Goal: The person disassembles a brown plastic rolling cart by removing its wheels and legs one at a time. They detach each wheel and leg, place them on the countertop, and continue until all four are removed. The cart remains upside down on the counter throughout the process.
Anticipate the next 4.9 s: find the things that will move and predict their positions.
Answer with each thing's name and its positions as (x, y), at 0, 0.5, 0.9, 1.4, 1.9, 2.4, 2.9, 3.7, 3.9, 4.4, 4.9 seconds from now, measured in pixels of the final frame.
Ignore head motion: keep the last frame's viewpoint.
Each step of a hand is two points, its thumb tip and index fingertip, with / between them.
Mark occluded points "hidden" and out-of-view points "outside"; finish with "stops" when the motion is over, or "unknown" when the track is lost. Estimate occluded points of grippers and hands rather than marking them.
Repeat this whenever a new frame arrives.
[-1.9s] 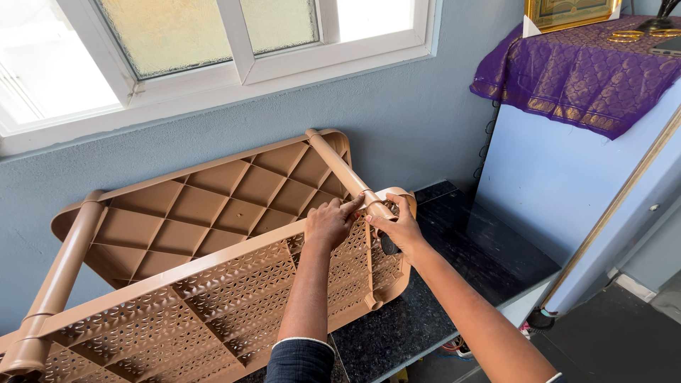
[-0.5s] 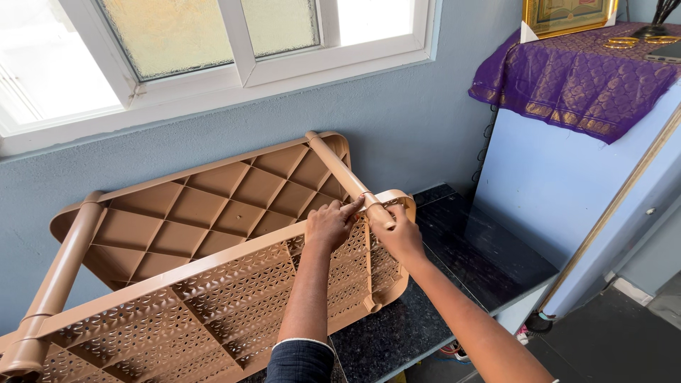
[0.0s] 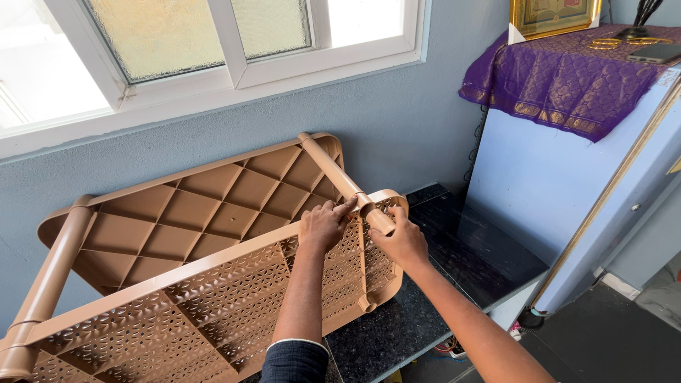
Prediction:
black caster wheel with brown socket: (383, 224) (397, 234) (395, 235) (378, 239) (363, 240) (340, 228) (341, 230) (356, 216) (373, 208) (412, 184) (431, 177)
left hand: (350, 215)/(356, 198) (350, 215)/(340, 203) (348, 217)/(340, 201) (356, 210)/(359, 217) (347, 214)/(345, 223) (320, 212)/(311, 222) (310, 216)/(306, 221) (323, 207)/(323, 205) (339, 198)/(338, 197) (380, 178)/(381, 178) (401, 172)/(401, 170)
right hand: (373, 232)/(389, 214) (397, 213)/(399, 221) (395, 217)/(398, 220) (373, 221)/(377, 225) (377, 218)/(363, 236) (374, 217)/(358, 229) (359, 224)/(351, 228) (383, 214)/(372, 216) (402, 201)/(390, 204) (447, 174)/(431, 177) (462, 167)/(449, 171)

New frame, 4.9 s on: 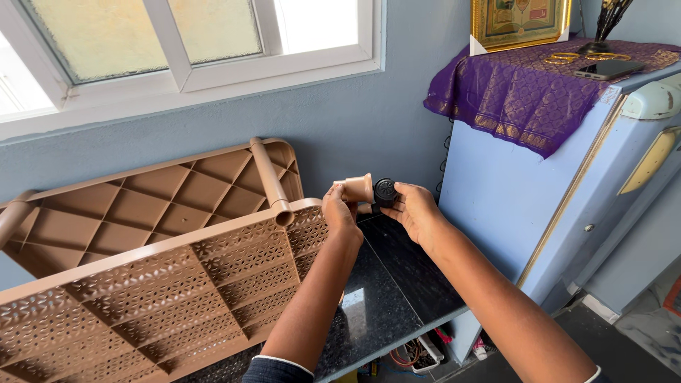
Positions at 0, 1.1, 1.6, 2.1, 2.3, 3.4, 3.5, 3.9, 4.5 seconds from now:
black caster wheel with brown socket: (368, 190) (361, 158) (365, 154) (372, 146) (374, 147) (378, 184) (380, 188) (383, 203) (390, 209)
left hand: (338, 184)/(341, 181) (331, 159)/(336, 158) (338, 159)/(339, 157) (350, 154)/(347, 153) (353, 156)/(350, 154) (361, 190)/(358, 185) (364, 195)/(360, 190) (371, 210)/(367, 205) (380, 212)/(376, 203)
right hand: (398, 182)/(387, 186) (385, 153)/(377, 158) (387, 148)/(379, 153) (391, 138)/(384, 143) (392, 139)/(387, 142) (393, 178)/(390, 182) (394, 182)/(391, 186) (397, 197)/(394, 201) (404, 210)/(402, 212)

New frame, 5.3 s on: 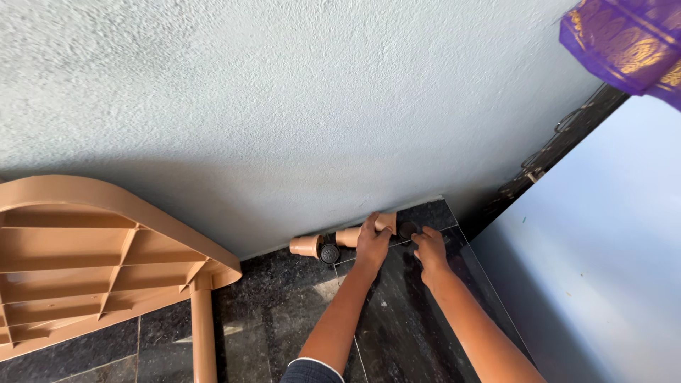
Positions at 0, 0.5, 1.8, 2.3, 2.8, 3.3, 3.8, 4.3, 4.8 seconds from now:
black caster wheel with brown socket: (394, 226) (395, 227) (389, 241) (389, 241) (389, 241) (389, 241) (389, 241) hidden hidden
left hand: (388, 227)/(375, 211) (390, 232)/(382, 219) (369, 241)/(343, 205) (347, 248)/(309, 191) (275, 284)/(237, 188) outside/(57, 233) outside unknown
right hand: (415, 235)/(425, 228) (407, 237)/(415, 226) (385, 232)/(408, 196) (361, 230)/(392, 185) (324, 257)/(371, 185) outside/(340, 246) outside unknown

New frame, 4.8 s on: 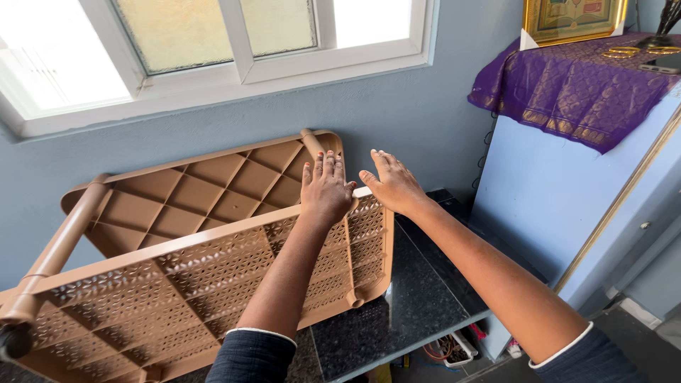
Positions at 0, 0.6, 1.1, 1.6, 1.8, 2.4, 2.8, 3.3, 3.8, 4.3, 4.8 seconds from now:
black caster wheel with brown socket: (16, 324) (16, 324) (16, 324) (16, 324) (16, 324) (16, 324) (16, 324) (13, 346) (22, 332) (52, 323) (59, 319)
left hand: (353, 182)/(336, 154) (279, 218)/(262, 187) (185, 268)/(170, 231) (94, 296)/(80, 262) (54, 300)/(43, 268) outside (13, 336)/(11, 291) (21, 332)/(24, 289) (34, 328)/(44, 285) (40, 322)/(59, 283) (27, 316)/(51, 287)
right hand: (362, 173)/(376, 152) (275, 211)/(296, 182) (176, 265)/(207, 229) (101, 293)/(138, 249) (68, 298)/(107, 254) (2, 322)/(44, 283) outside/(16, 299) outside/(10, 305) outside/(15, 304) (7, 337)/(44, 304) (17, 332)/(54, 300)

